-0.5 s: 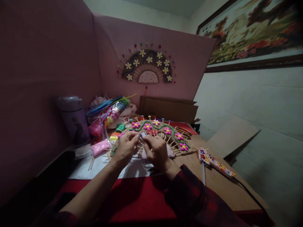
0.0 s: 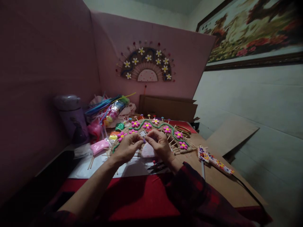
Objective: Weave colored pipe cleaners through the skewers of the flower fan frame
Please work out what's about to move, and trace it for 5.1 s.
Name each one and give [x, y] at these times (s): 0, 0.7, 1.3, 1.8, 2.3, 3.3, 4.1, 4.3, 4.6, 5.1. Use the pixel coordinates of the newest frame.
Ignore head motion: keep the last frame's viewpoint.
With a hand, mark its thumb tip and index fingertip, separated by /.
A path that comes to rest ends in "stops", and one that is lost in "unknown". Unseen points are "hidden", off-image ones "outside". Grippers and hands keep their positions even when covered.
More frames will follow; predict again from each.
left hand: [146, 141]/[143, 143] [145, 137]/[143, 138] [147, 138]/[145, 141] [143, 138]/[143, 140] [140, 138]/[142, 141] [140, 141]/[141, 147] [143, 141]/[143, 144] [144, 139]/[145, 142] [145, 136]/[144, 138] [143, 136]/[141, 140]
right hand: [146, 137]/[147, 141] [144, 140]/[145, 143] [145, 140]/[148, 144] [144, 139]/[144, 144] [143, 140]/[142, 143] [143, 143]/[144, 148] [144, 140]/[146, 145] [145, 139]/[145, 144] stops

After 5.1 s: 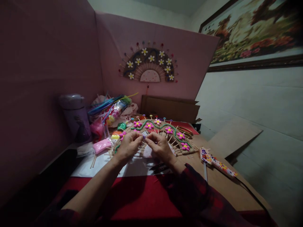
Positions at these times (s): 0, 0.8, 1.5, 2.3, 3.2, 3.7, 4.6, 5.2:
left hand: [146, 136]/[144, 140] [147, 136]/[145, 141] [143, 145]/[143, 147] [148, 142]/[145, 146] [150, 139]/[148, 141] [149, 138]/[147, 144] [148, 136]/[145, 139] [149, 141]/[147, 143]

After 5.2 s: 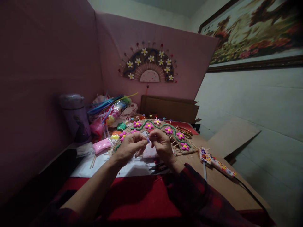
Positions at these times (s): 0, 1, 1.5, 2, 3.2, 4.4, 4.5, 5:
left hand: [149, 141]/[147, 143] [148, 138]/[145, 141] [146, 135]/[144, 138] [148, 138]/[146, 141] [147, 136]/[146, 139] [146, 137]/[146, 139] [146, 137]/[145, 140] [147, 140]/[146, 142]

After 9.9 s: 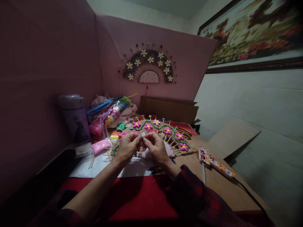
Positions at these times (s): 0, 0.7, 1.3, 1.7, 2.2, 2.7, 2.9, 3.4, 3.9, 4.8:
left hand: [145, 136]/[143, 141] [146, 137]/[145, 138] [142, 140]/[144, 142] [141, 141]/[141, 145] [141, 142]/[141, 149] [141, 145]/[140, 151] [139, 146]/[140, 152] [139, 144]/[139, 149] [140, 143]/[142, 145] [140, 142]/[141, 144]
right hand: [144, 138]/[144, 139] [144, 138]/[145, 138] [145, 140]/[143, 144] [145, 144]/[144, 146] [143, 143]/[146, 148] [144, 146]/[145, 149] [144, 146]/[145, 150] [143, 144]/[143, 149] stops

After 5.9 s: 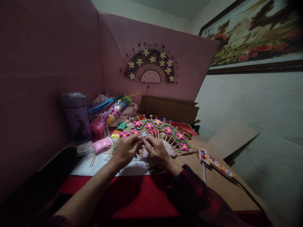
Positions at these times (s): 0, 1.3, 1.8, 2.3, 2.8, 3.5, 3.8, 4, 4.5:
left hand: [143, 142]/[143, 144] [139, 144]/[140, 148] [143, 142]/[144, 143] [144, 142]/[144, 142] [144, 141]/[142, 142] [141, 143]/[141, 146] [141, 141]/[144, 143] [141, 140]/[143, 138] [142, 142]/[143, 143]

